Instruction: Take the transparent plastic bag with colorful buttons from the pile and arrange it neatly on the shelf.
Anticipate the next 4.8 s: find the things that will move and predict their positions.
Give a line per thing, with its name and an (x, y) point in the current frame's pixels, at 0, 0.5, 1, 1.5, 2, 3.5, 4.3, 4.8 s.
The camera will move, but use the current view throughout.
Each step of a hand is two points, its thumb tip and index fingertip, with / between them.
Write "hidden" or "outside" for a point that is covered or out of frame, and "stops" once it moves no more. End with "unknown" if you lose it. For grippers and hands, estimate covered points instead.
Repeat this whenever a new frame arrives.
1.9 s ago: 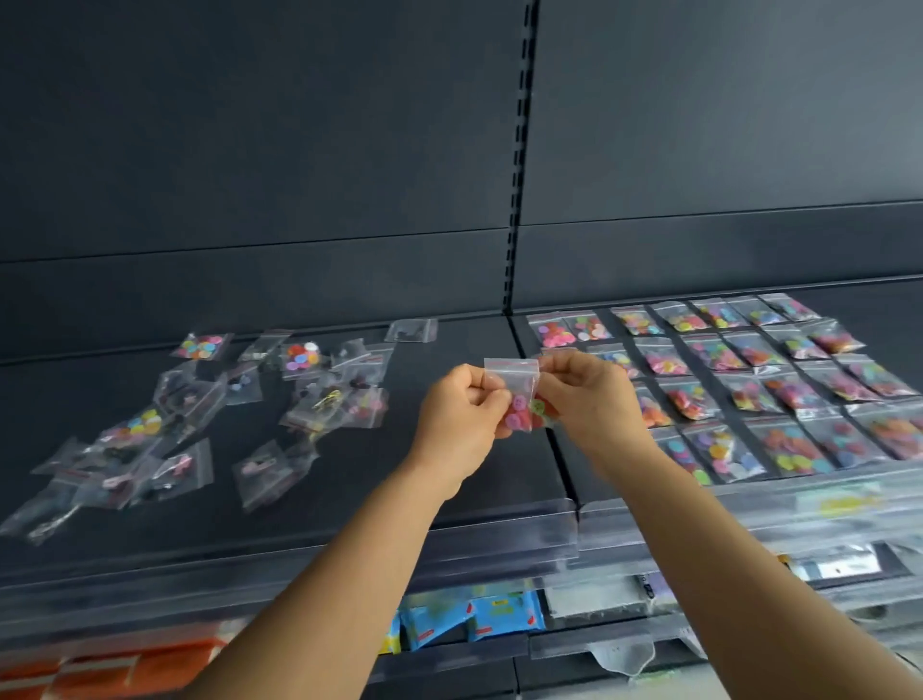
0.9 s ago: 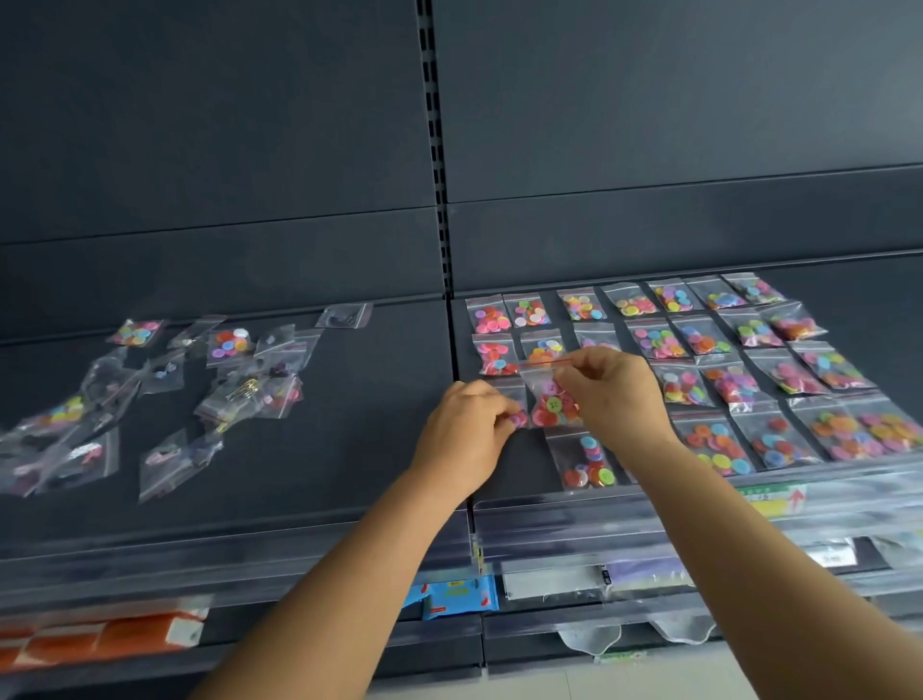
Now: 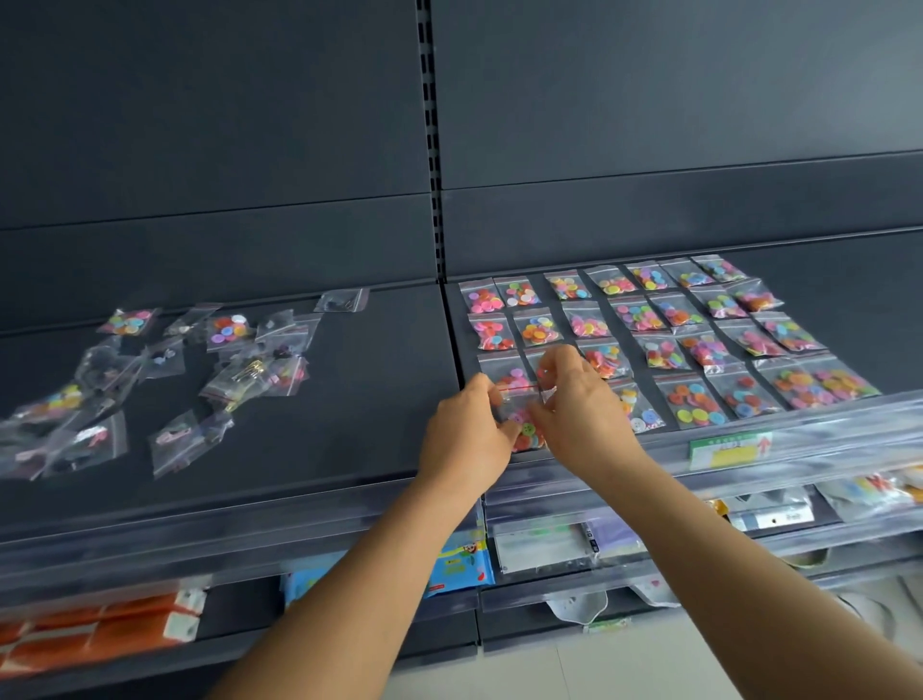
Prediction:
clear bag of mostly yellow buttons: (55, 401) (55, 401) (55, 401) (55, 401) (55, 401) (55, 401) (59, 382) (57, 357)
left hand: (520, 419)/(502, 408) (521, 424)/(523, 421) (476, 394)/(498, 325) (474, 383)/(490, 319) (478, 384)/(499, 323) (25, 420)/(18, 382) outside (56, 360)/(61, 355)
right hand: (534, 401)/(541, 370) (528, 405)/(524, 414) (530, 386)/(515, 340) (519, 367)/(495, 323) (519, 360)/(501, 324) (59, 406)/(43, 387) (61, 384)/(63, 377) (58, 371)/(68, 368)

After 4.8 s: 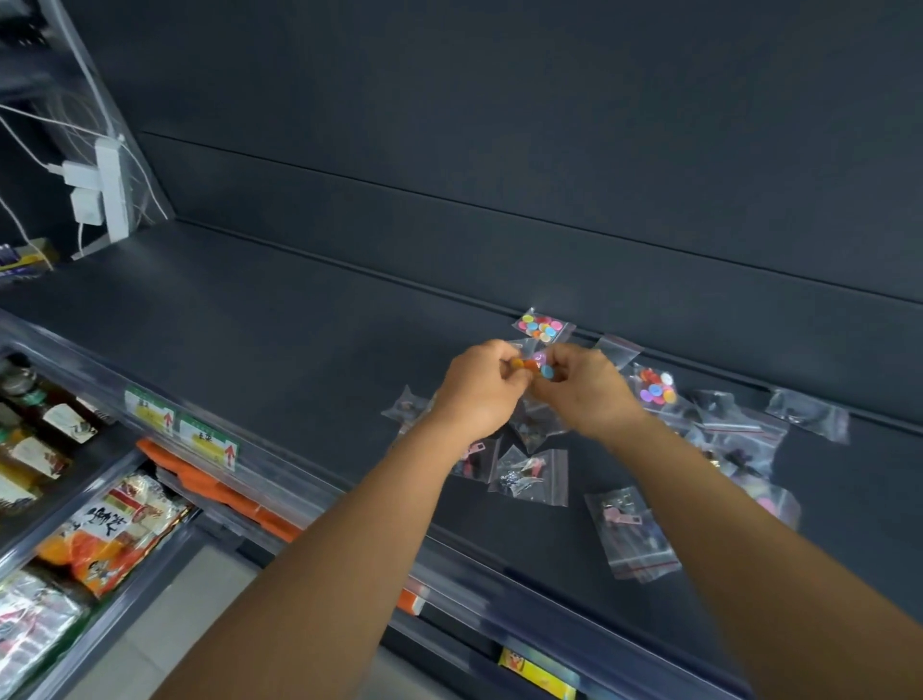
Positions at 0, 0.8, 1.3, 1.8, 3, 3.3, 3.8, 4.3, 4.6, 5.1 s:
clear bag of mostly yellow buttons: (532, 365) (495, 350) (503, 360) (539, 351) outside outside outside outside outside outside
clear bag of pink, orange and blue buttons: (541, 328) (532, 345) (537, 347) (589, 311) outside hidden outside outside outside outside
left hand: (528, 367)/(523, 359) (475, 355)/(493, 313) (492, 346)/(496, 341) (535, 355)/(540, 330) outside unknown
right hand: (522, 377)/(529, 376) (560, 341)/(547, 342) (563, 352)/(559, 331) (619, 306)/(616, 309) outside unknown

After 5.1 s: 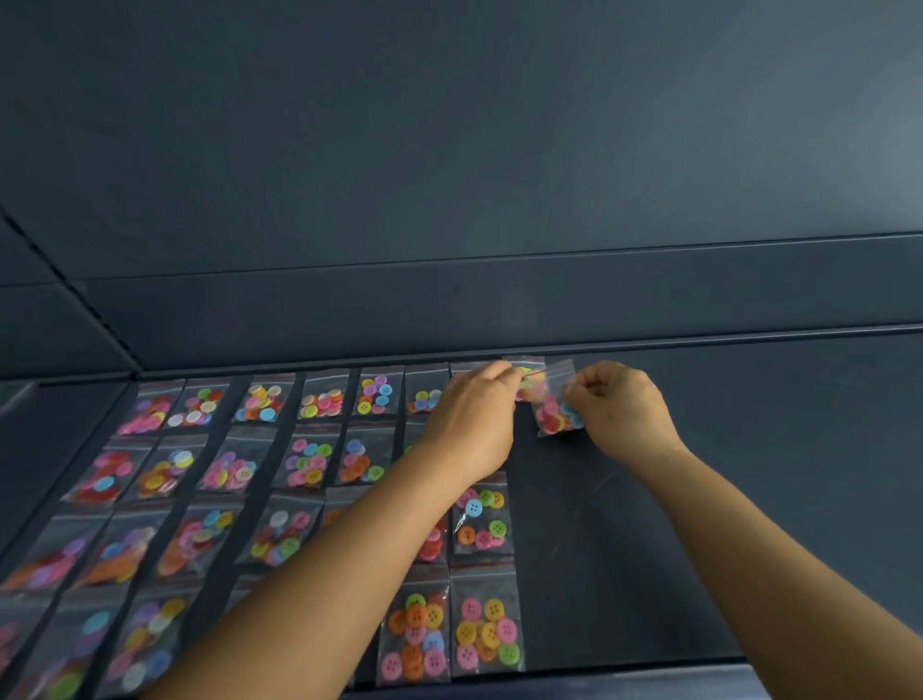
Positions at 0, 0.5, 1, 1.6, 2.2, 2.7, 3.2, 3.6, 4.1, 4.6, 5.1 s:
clear bag of pink, orange and blue buttons: (557, 403) (537, 428) (541, 433) (531, 438) stops
left hand: (495, 397)/(517, 355) (497, 470)/(543, 430) (505, 475)/(535, 434) (224, 512)/(194, 428) outside outside outside outside outside outside outside
right hand: (574, 384)/(570, 395) (549, 424)/(549, 402) (541, 441)/(535, 415) (227, 525)/(230, 425) outside outside outside outside outside outside outside

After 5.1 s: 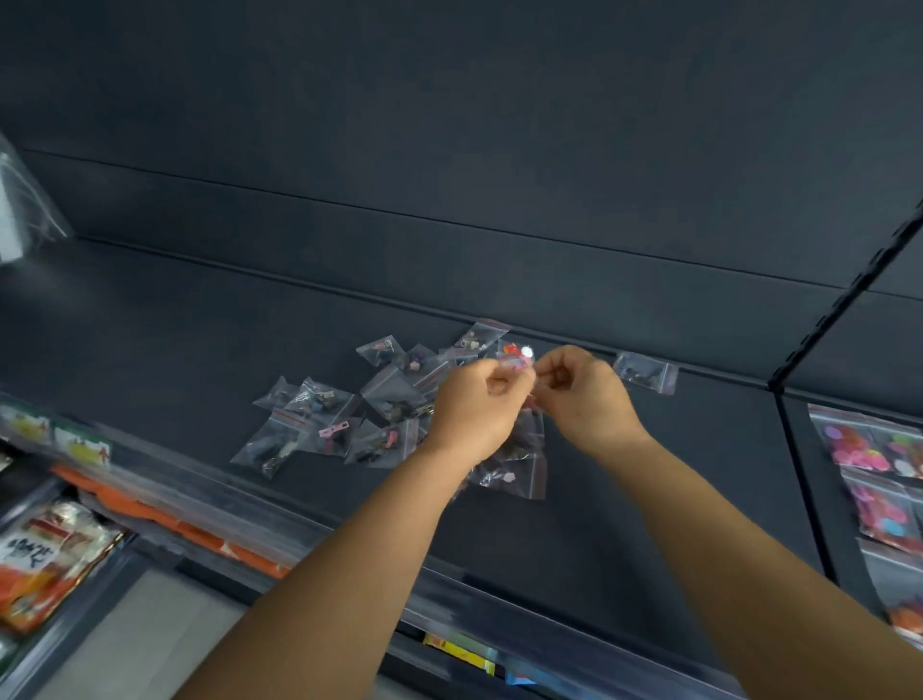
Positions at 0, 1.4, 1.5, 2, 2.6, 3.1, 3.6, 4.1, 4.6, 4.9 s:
small clear bag of pink buttons: (521, 378) (649, 419) (720, 443) outside outside outside outside outside stops
clear bag of orange, purple and white buttons: (516, 354) (684, 421) (752, 445) outside outside outside outside outside outside outside
left hand: (526, 368)/(526, 372) (639, 419)/(640, 427) (705, 440)/(708, 442) outside outside outside outside outside outside outside
right hand: (527, 380)/(532, 374) (692, 413)/(709, 443) (754, 453)/(764, 473) outside outside outside outside outside outside outside

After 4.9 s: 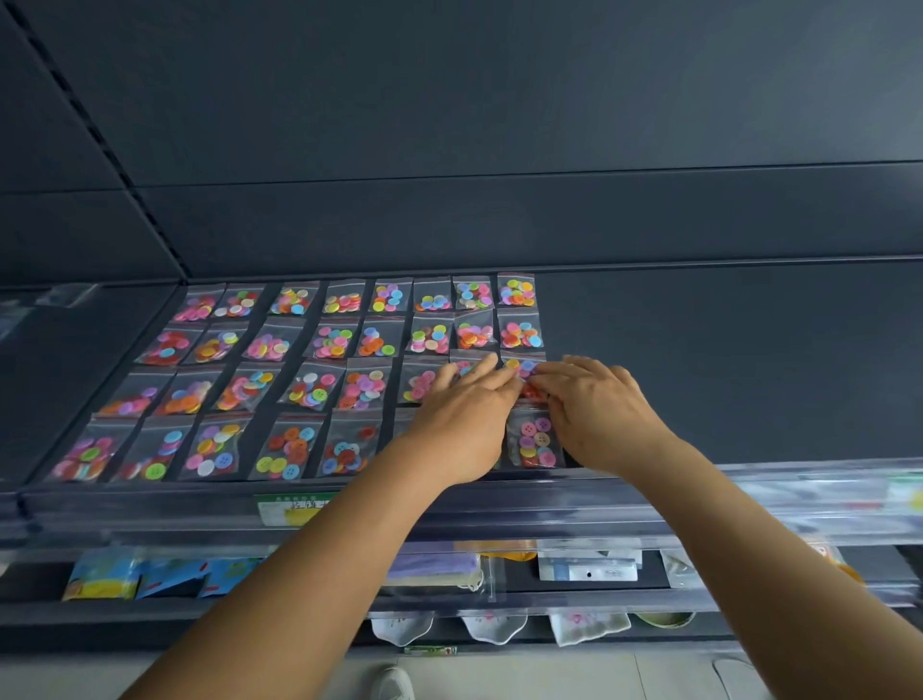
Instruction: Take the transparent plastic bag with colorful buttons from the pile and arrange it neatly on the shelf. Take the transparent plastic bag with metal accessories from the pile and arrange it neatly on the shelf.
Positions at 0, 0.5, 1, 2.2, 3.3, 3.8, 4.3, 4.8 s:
left hand: (472, 415)/(525, 357) (532, 430)/(533, 381) (487, 408)/(484, 347) outside outside outside outside outside
right hand: (542, 392)/(524, 362) (527, 428)/(515, 386) (490, 413)/(487, 348) outside outside outside outside outside

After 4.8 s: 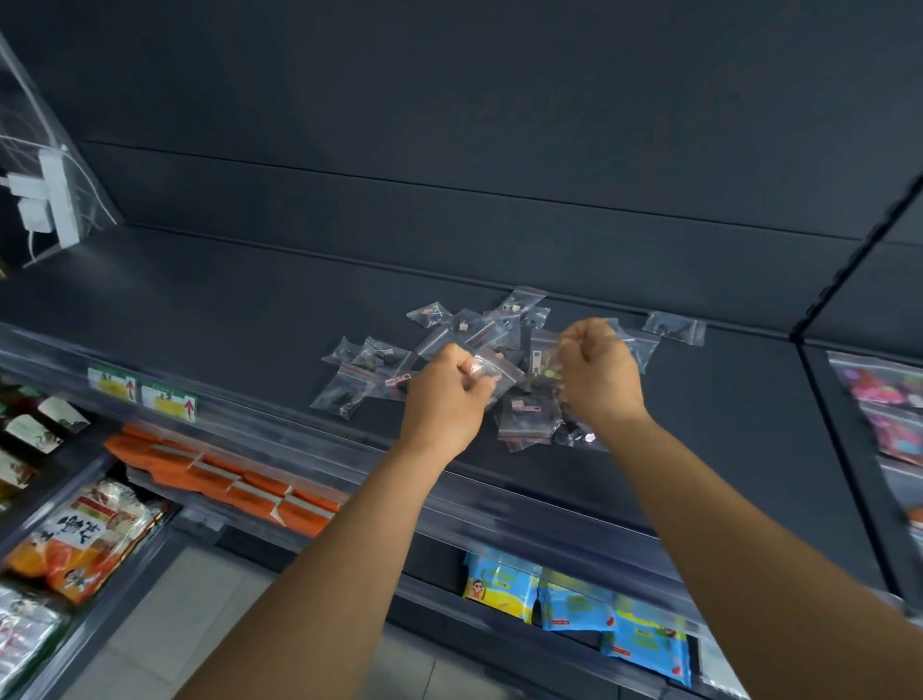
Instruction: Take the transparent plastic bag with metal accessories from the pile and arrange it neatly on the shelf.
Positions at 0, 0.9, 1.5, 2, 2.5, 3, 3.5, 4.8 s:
clear bag with pink metal zipper pull: (492, 372) outside outside outside outside outside outside outside
clear bag with metal accessories: (548, 361) outside outside outside outside outside outside outside
left hand: (491, 373)/(477, 371) outside outside outside outside outside outside outside
right hand: (572, 339)/(560, 341) outside outside outside outside outside outside outside

